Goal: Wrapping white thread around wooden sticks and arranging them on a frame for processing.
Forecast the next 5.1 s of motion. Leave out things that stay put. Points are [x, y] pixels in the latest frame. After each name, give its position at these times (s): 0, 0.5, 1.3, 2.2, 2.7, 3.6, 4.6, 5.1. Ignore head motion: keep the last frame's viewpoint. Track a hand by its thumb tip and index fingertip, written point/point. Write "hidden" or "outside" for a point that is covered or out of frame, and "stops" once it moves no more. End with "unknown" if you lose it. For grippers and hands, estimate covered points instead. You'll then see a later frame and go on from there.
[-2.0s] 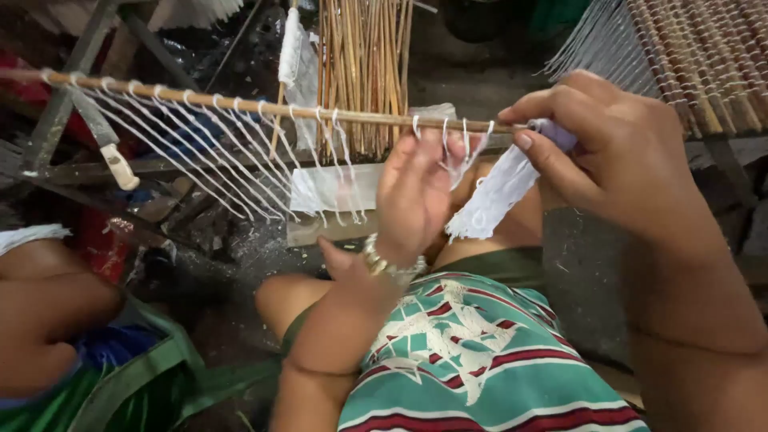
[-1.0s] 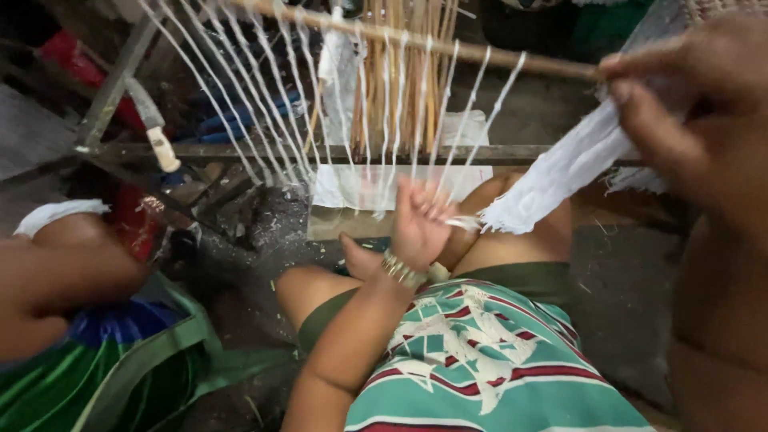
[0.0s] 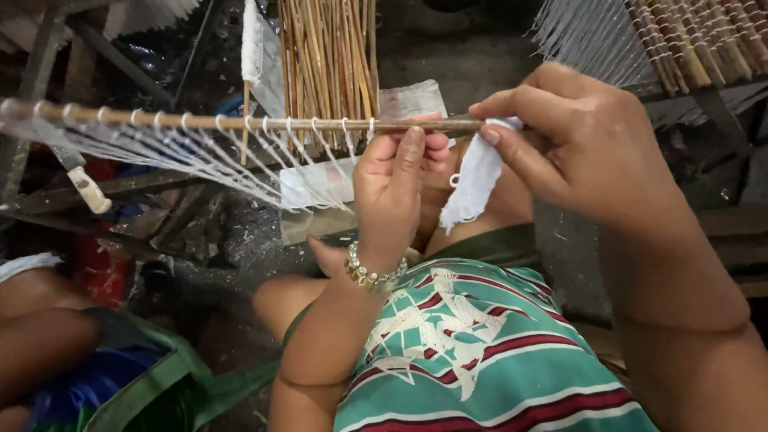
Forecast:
wooden stick with hanging white threads: [252, 122] [282, 131] [255, 139] [220, 125] [252, 118] [247, 99] [246, 63] [543, 30]
bundle of white threads: [478, 172] [482, 177] [483, 167] [497, 208] stops
left hand: [420, 135]/[438, 123] [420, 143]/[438, 142] [469, 140]/[476, 132] [317, 110]/[340, 104] [382, 111]/[404, 104] [436, 123]/[449, 114] [403, 120]/[424, 148] [377, 222]/[385, 227]
right hand: [492, 125]/[474, 114] [513, 112]/[498, 110] [496, 124]/[493, 116] [525, 176]/[529, 175] [566, 51]/[540, 58] [477, 108]/[483, 97] [539, 76]/[505, 61] unknown

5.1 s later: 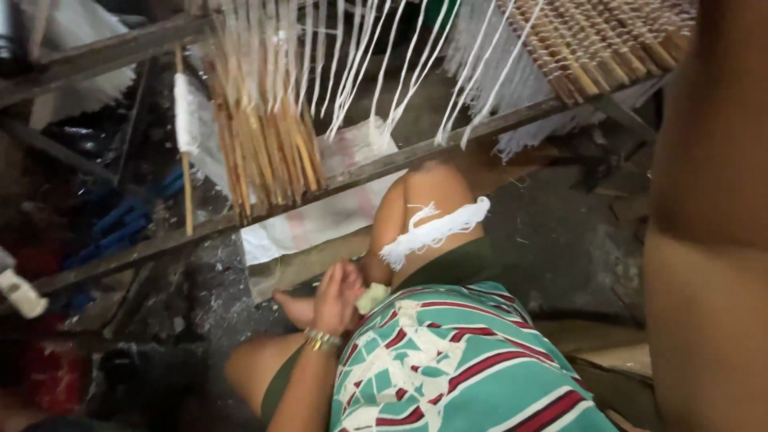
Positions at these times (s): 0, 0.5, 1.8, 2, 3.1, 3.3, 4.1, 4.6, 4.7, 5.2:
wooden stick with hanging white threads: [438, 75] [579, 36] hidden hidden hidden hidden hidden hidden hidden hidden
bundle of white threads: [437, 230] [437, 230] [437, 230] [437, 230] [357, 270] [353, 268] [353, 267] [351, 265] [348, 266] [345, 259]
wooden stick: hidden hidden hidden hidden [302, 96] [302, 96] [305, 92] [305, 103] [311, 103] [334, 80]
left hand: [338, 265]/[347, 269] [341, 295]/[345, 297] [334, 299]/[339, 301] [336, 301]/[340, 302] [362, 251]/[368, 235] [358, 251]/[363, 235] [357, 251]/[363, 235] [357, 252]/[363, 238] [354, 253]/[362, 238] [352, 250]/[356, 232]

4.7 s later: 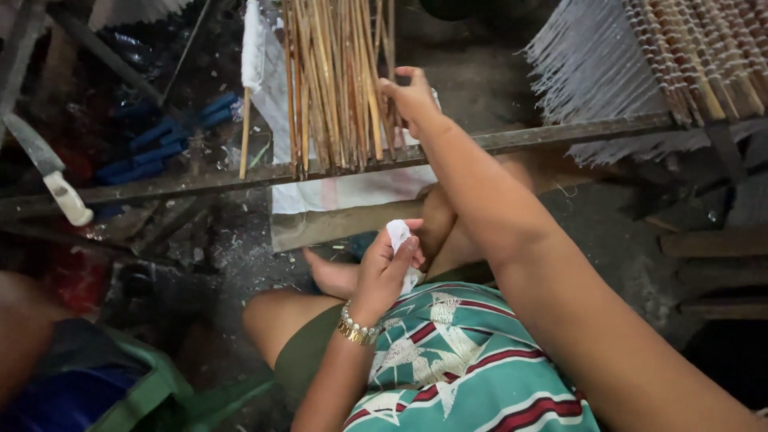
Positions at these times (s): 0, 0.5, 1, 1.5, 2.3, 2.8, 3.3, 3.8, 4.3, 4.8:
bundle of white threads: [403, 250] [405, 243] [352, 182] [342, 177] [350, 160] [353, 153] [357, 164] [364, 176] [463, 183] [474, 199]
wooden stick: [391, 60] [422, 39] [483, 142] [520, 138] [533, 136] [536, 125] [546, 133] [506, 151] [503, 161] [422, 173]
left hand: [413, 239]/[421, 223] [412, 234]/[417, 216] [340, 165]/[343, 148] [316, 145]/[309, 128] [334, 140]/[310, 111] [336, 137]/[298, 100] [334, 140]/[298, 110] [350, 140]/[358, 126] [356, 153]/[369, 142] [438, 177]/[428, 170]
right hand: [381, 81]/[396, 74] [427, 68]/[422, 66] [606, 156]/[606, 143] [663, 154]/[667, 146] [680, 158]/[683, 146] [677, 154]/[691, 137] [677, 159]/[691, 139] [646, 170]/[638, 158] [540, 176]/[531, 154] [501, 158]/[474, 147]

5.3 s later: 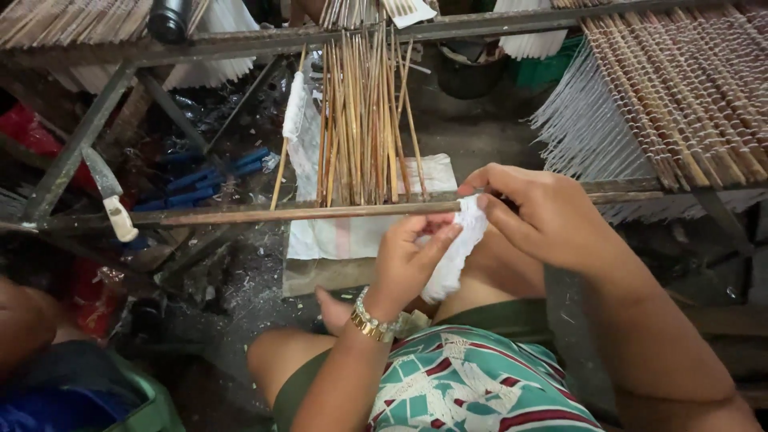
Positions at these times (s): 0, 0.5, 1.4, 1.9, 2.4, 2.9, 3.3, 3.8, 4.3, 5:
bundle of white threads: [457, 246] [463, 230] [463, 238] [469, 243] [457, 238] [460, 246] [466, 234] [462, 232] [499, 226] [538, 182]
wooden stick: [414, 208] [413, 197] [412, 194] [421, 194] [420, 191] [404, 206] [444, 193] [430, 184] [471, 177] [478, 89]
left hand: [454, 227]/[456, 224] [457, 223]/[452, 218] [451, 213]/[455, 210] [407, 212]/[425, 211] [436, 212]/[429, 219] [459, 219]/[452, 216] [398, 207]/[406, 209] [383, 186]/[394, 211] [297, 180]/[306, 184] [334, 247]/[345, 254]
right hand: [480, 200]/[464, 196] [475, 194]/[469, 193] [474, 208]/[475, 191] [478, 210]/[488, 199] [478, 203]/[477, 194] [458, 212]/[471, 202] [475, 201]/[492, 192] [469, 194]/[480, 190] [523, 185]/[534, 182] [545, 98]/[571, 91]

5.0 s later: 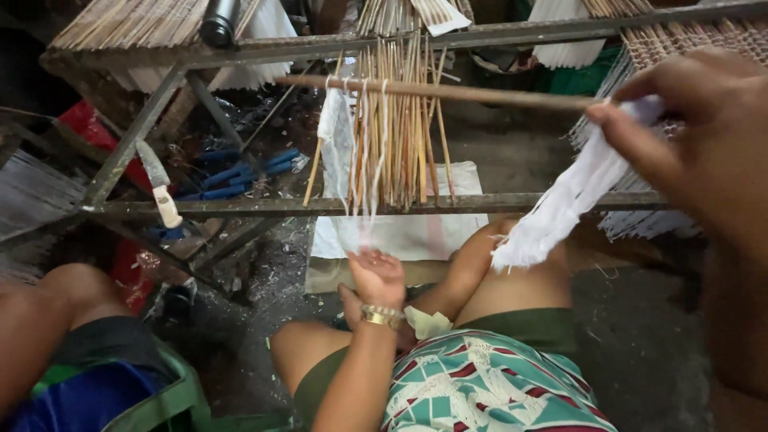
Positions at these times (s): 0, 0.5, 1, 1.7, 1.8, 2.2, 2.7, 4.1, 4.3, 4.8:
bundle of white threads: [574, 192] [508, 237] [505, 239] [509, 254] [512, 252] [496, 242] [506, 247] [543, 208] [537, 192] [513, 218]
wooden stick: [516, 98] [447, 186] [419, 179] [429, 194] [429, 196] [383, 188] [416, 188] [449, 110] [430, 115] [419, 149]
left hand: [361, 248]/[371, 256] [440, 187]/[454, 179] [477, 205]/[496, 213] [463, 220]/[469, 216] [438, 215]/[451, 226] [474, 221]/[482, 219] [406, 201]/[414, 207] [337, 224]/[356, 245] [339, 246]/[355, 257] [451, 204]/[461, 196]
right hand: [585, 109]/[613, 102] [540, 196]/[530, 187] [553, 199]/[525, 190] [507, 209]/[514, 202] [516, 211]/[514, 204] [510, 208]/[505, 202] [522, 201]/[509, 195] [578, 133]/[583, 123] [559, 128]/[565, 115] [538, 166]/[535, 147]

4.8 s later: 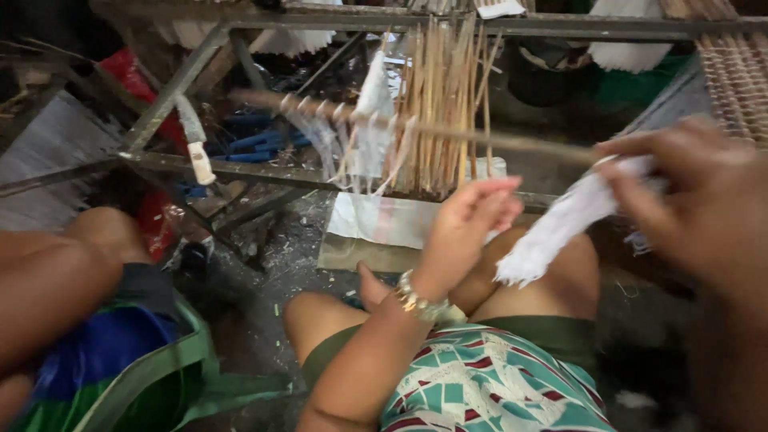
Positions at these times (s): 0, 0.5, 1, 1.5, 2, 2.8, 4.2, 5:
bundle of white threads: [564, 220] [529, 241] [519, 236] [513, 243] [523, 227] [515, 237] [551, 220] [543, 247]
wooden stick: [474, 136] [407, 178] [384, 163] [374, 166] [353, 157] [374, 160] [438, 153] [421, 171]
left hand: [497, 197]/[507, 190] [518, 214]/[521, 208] [468, 199]/[480, 206] [492, 208]/[500, 208] [515, 215]/[520, 212] [480, 202]/[483, 201] [390, 160]/[401, 174] [517, 205]/[531, 189]
right hand: [603, 169]/[601, 148] [571, 204]/[555, 192] [555, 199]/[547, 195] [566, 202]/[537, 191] [542, 197]/[525, 182] [548, 192]/[559, 197] [604, 187]/[609, 181] [592, 222]/[578, 208]

